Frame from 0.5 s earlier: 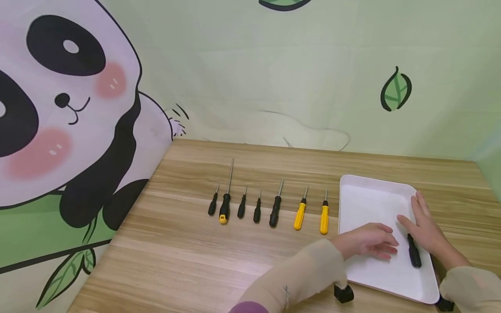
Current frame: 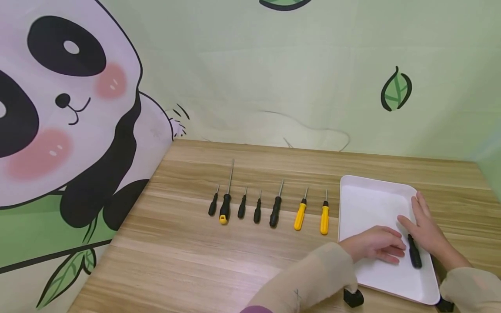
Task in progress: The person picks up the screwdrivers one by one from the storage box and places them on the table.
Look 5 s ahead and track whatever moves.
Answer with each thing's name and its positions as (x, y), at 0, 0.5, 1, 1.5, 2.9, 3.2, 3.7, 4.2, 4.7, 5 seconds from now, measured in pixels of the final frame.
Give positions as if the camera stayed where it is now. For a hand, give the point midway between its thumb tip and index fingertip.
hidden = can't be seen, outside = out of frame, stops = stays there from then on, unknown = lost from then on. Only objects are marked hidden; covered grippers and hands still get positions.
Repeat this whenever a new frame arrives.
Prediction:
small black screwdriver: (414, 252) (414, 252) (416, 252) (418, 252) (407, 244) (400, 240) (393, 235) (392, 233) (385, 228) (384, 226)
left hand: (389, 235) (395, 237) (398, 239) (400, 238) (392, 235) (386, 231) (380, 227) (377, 223) (372, 218) (370, 218)

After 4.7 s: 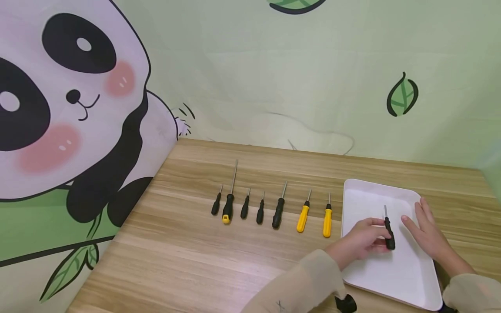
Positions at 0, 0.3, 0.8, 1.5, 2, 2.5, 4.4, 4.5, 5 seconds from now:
small black screwdriver: (388, 232) (387, 230) (380, 228) (364, 226) (349, 226) (338, 223) (285, 203) (281, 201) (267, 197)
left hand: (375, 223) (373, 222) (367, 220) (352, 219) (340, 218) (329, 216) (279, 198) (275, 196) (262, 192)

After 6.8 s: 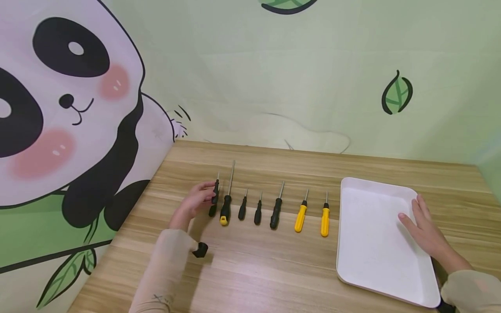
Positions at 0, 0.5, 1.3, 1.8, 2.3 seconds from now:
small black screwdriver: (216, 190) (208, 195) stops
left hand: (216, 186) (209, 190) stops

